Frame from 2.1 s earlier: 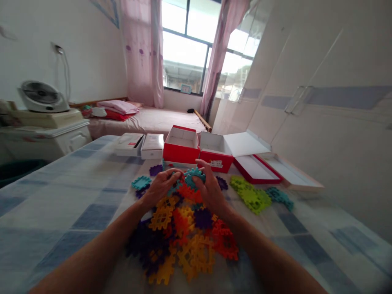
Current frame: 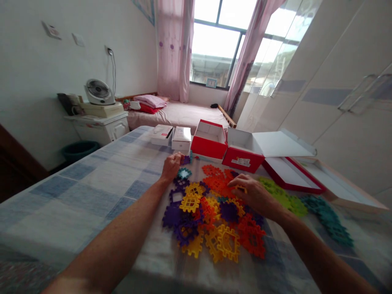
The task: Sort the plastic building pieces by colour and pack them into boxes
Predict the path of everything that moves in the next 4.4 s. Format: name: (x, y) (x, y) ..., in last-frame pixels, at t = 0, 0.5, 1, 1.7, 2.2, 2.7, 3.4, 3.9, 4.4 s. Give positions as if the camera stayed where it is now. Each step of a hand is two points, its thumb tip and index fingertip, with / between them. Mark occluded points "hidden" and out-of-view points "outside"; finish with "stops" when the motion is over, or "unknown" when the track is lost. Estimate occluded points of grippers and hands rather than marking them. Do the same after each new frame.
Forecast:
teal toothed tile: (184, 173) (184, 173) (184, 173) (184, 173) (184, 173) (192, 173) (237, 186) (334, 183) (342, 224)
teal toothed tile: (192, 156) (192, 156) (189, 157) (193, 157) (205, 160) (236, 176) (225, 187) (322, 183) (339, 224)
teal toothed tile: (222, 199) (222, 199) (223, 198) (224, 196) (225, 190) (235, 179) (224, 188) (322, 183) (339, 224)
left hand: (183, 152)/(186, 159) (182, 154)/(187, 160) (186, 159)/(189, 156) (189, 163)/(193, 161) (200, 161)/(199, 157) (197, 164)/(192, 167) (224, 175)/(219, 176) (195, 158)/(199, 159) (187, 154)/(189, 163)
right hand: (234, 190)/(230, 188) (231, 198)/(225, 200) (220, 198)/(219, 201) (228, 194)/(223, 186) (229, 187)/(227, 187) (240, 177)/(240, 166) (228, 185)/(225, 183) (328, 180)/(323, 175) (349, 210)/(345, 213)

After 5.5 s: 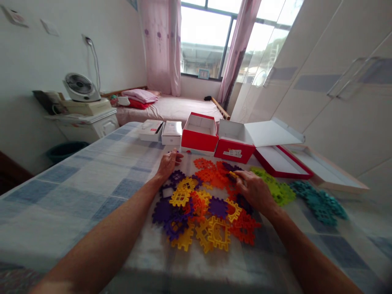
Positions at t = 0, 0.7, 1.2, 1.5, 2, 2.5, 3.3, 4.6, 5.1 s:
yellow open frame tile: (233, 175) (231, 204) (235, 187) (237, 186) (213, 232) (207, 237) (206, 219) (225, 206) (382, 211)
yellow toothed frame tile: (233, 210) (231, 212) (235, 189) (237, 187) (213, 234) (207, 238) (206, 220) (224, 208) (382, 211)
yellow square frame tile: (219, 233) (219, 233) (219, 233) (219, 233) (212, 243) (205, 249) (205, 223) (222, 209) (382, 211)
right hand: (237, 178)/(232, 174) (227, 208)/(229, 207) (234, 187)/(230, 180) (241, 184)/(233, 179) (221, 234)/(211, 228) (212, 239)/(206, 210) (217, 222)/(205, 203) (223, 210)/(214, 190) (383, 211)/(378, 200)

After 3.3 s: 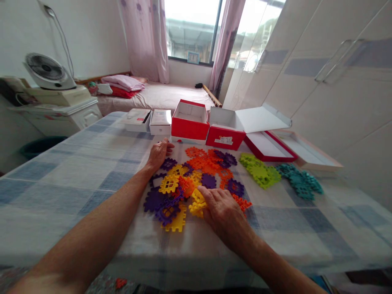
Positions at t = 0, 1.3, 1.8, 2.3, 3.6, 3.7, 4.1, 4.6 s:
yellow open frame tile: (198, 203) (221, 190) (354, 184) hidden (332, 190) stops
yellow toothed frame tile: (198, 205) (211, 191) (352, 185) hidden (332, 190) stops
yellow square frame tile: (197, 207) (213, 193) (353, 185) hidden (332, 190) stops
yellow square frame tile: (199, 214) (199, 214) (199, 214) (199, 214) (215, 186) (204, 187) (195, 194) (197, 190)
right hand: (209, 206)/(197, 189) (214, 195)/(205, 176) (354, 185)/(351, 176) unknown

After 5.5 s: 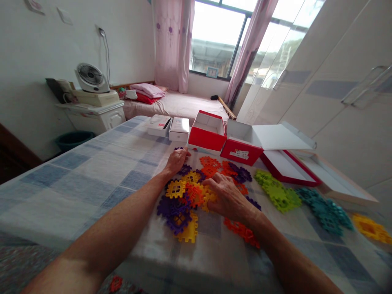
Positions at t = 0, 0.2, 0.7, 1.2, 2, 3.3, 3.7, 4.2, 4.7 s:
yellow square frame tile: (209, 201) (210, 204) (213, 204) (215, 205) (214, 204) (218, 199) (222, 196) (258, 196) outside
yellow window tile: (207, 194) (207, 194) (208, 194) (211, 195) (208, 193) (206, 192) (208, 190) (238, 181) outside
right hand: (210, 199)/(203, 185) (212, 202)/(203, 183) (205, 211)/(201, 184) (208, 213)/(204, 189) (203, 197)/(200, 183) (211, 192)/(210, 186) (214, 187)/(213, 186) (246, 177)/(241, 175) outside

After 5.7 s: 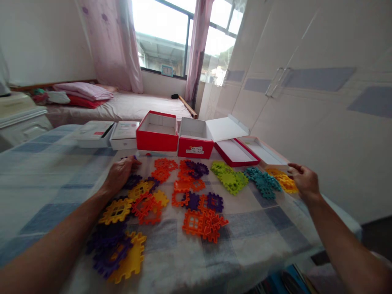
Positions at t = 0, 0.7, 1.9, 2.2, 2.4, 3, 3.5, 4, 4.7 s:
yellow solid tile: (160, 198) hidden (156, 193) (154, 173) (142, 170) (146, 183) (137, 183) (118, 202) (114, 205)
yellow cut-out tile: (140, 190) (140, 190) (140, 190) (140, 190) (140, 190) (143, 192) (134, 188) (116, 204) (113, 207)
left hand: (139, 156)/(143, 166) (134, 154)/(144, 165) (135, 155)/(144, 165) (126, 150)/(139, 161) (115, 148)/(135, 158) (118, 148)/(135, 159) (114, 147)/(133, 158) (106, 147)/(128, 156) (107, 147)/(128, 156)
right hand: (292, 168)/(289, 165) (167, 199)/(155, 196) (165, 193)/(165, 194) (165, 175)/(164, 177) (146, 172)/(149, 174) (149, 191)/(148, 176) (138, 189)/(142, 187) (126, 204)/(126, 198) (118, 209)/(121, 199)

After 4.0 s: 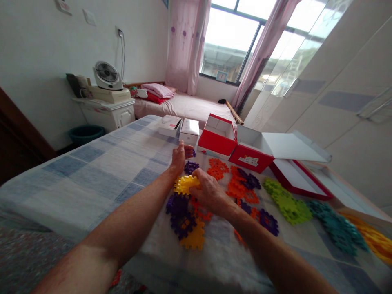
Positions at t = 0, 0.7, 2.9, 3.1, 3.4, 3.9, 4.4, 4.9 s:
yellow solid tile: (194, 236) (194, 236) (194, 236) (194, 236) (194, 236) (226, 222) outside hidden

